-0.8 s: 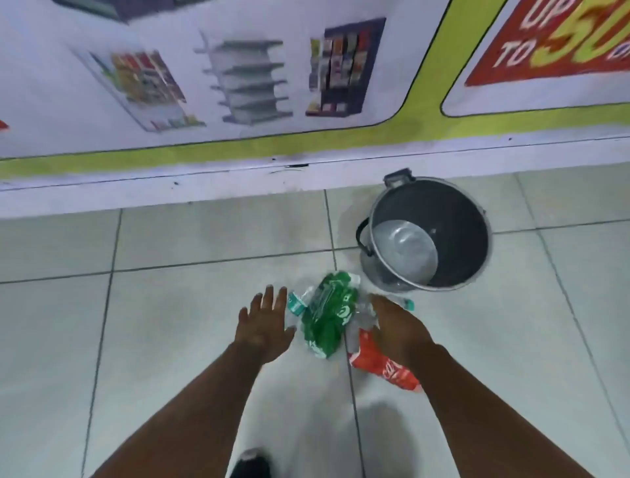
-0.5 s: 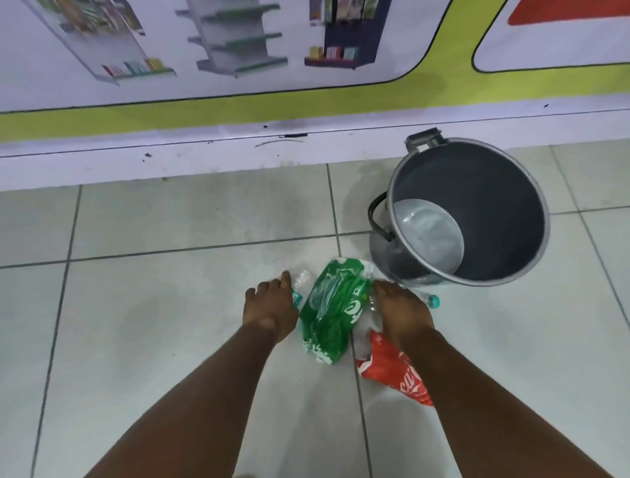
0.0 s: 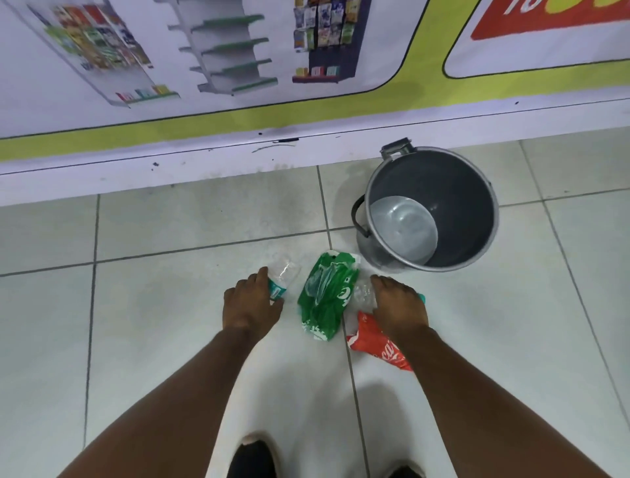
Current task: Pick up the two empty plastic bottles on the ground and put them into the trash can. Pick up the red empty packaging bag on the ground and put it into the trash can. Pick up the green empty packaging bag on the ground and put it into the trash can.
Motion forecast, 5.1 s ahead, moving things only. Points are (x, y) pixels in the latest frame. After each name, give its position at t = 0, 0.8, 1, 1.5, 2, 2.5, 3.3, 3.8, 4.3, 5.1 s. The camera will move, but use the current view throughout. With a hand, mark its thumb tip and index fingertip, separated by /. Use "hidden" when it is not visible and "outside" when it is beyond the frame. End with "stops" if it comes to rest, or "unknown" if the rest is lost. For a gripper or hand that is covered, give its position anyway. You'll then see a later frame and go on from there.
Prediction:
clear plastic bottle with teal label: (277, 286) (353, 204) (369, 202) (437, 169) (410, 213) (410, 213) (410, 213) (410, 213) hidden hidden
clear plastic bottle with teal label: (379, 295) (459, 216) (426, 239) (426, 239) (426, 239) (426, 239) (426, 239) (426, 239) (426, 239) hidden
red Coca-Cola packaging bag: (379, 343) (379, 343) (379, 343) (379, 343) (379, 343) (379, 343) (402, 336) (505, 129) (413, 219) (413, 219)
left hand: (281, 296)/(264, 270) (405, 216)/(369, 165) (434, 214)/(402, 163) (555, 164)/(500, 105) (398, 230)/(357, 163) (347, 300)/(344, 247) (334, 292)/(316, 238) (435, 180)/(396, 84) (358, 255)/(331, 188) (278, 279)/(265, 243)
right hand: (385, 308)/(378, 286) (509, 207)/(582, 150) (556, 225)/(613, 160) outside (580, 254)/(620, 187) (408, 365)/(412, 315) (428, 363)/(436, 352) (599, 117)/outside (474, 290)/(491, 246) (320, 294)/(339, 285)

